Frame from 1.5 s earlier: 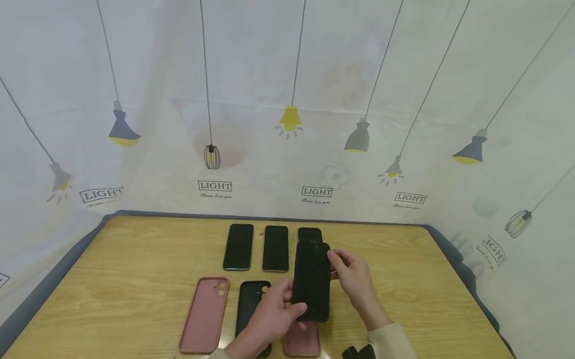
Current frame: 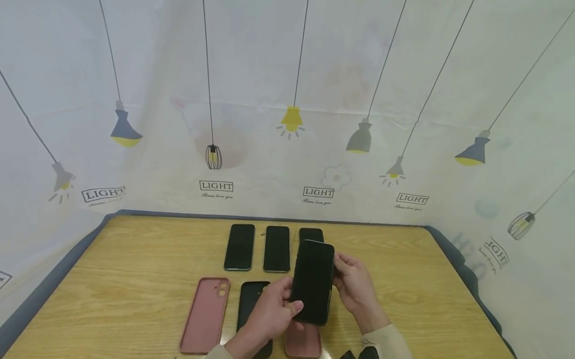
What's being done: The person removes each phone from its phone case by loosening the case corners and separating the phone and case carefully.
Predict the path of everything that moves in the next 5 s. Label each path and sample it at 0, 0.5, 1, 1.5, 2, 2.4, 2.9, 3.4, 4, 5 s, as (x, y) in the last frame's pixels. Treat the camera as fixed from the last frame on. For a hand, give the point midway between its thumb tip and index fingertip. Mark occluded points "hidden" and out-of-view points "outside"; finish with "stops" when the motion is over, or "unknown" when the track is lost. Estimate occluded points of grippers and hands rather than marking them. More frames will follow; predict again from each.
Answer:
black smartphone: (313, 281) (303, 270) (293, 259) (291, 257) (292, 257) stops
black phone case: (313, 283) (303, 271) (293, 260) (291, 258) (292, 258) (293, 259) stops
left hand: (305, 291) (297, 280) (289, 273) (288, 269) (288, 270) (290, 270) (288, 270) (289, 273) stops
right hand: (327, 252) (316, 254) (306, 275) (305, 270) (309, 269) (308, 268) (306, 270) (311, 278) (304, 282) (306, 278)

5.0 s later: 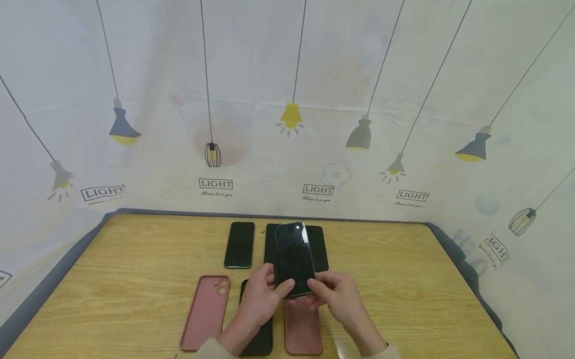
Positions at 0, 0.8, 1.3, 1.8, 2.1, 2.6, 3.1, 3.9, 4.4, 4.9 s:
black smartphone: (295, 258) (302, 258) (310, 256) (317, 253) (322, 251) (334, 248) (342, 248) (357, 245) (363, 245) (364, 247)
black phone case: (294, 260) (298, 263) (302, 267) (306, 273) (310, 275) (314, 281) (323, 289) (333, 300) (339, 306) (343, 310)
left hand: (291, 272) (293, 276) (297, 279) (301, 283) (305, 287) (309, 293) (315, 302) (324, 312) (329, 317) (331, 322)
right hand: (306, 276) (317, 274) (324, 272) (330, 270) (336, 267) (348, 264) (355, 262) (368, 259) (374, 258) (375, 257)

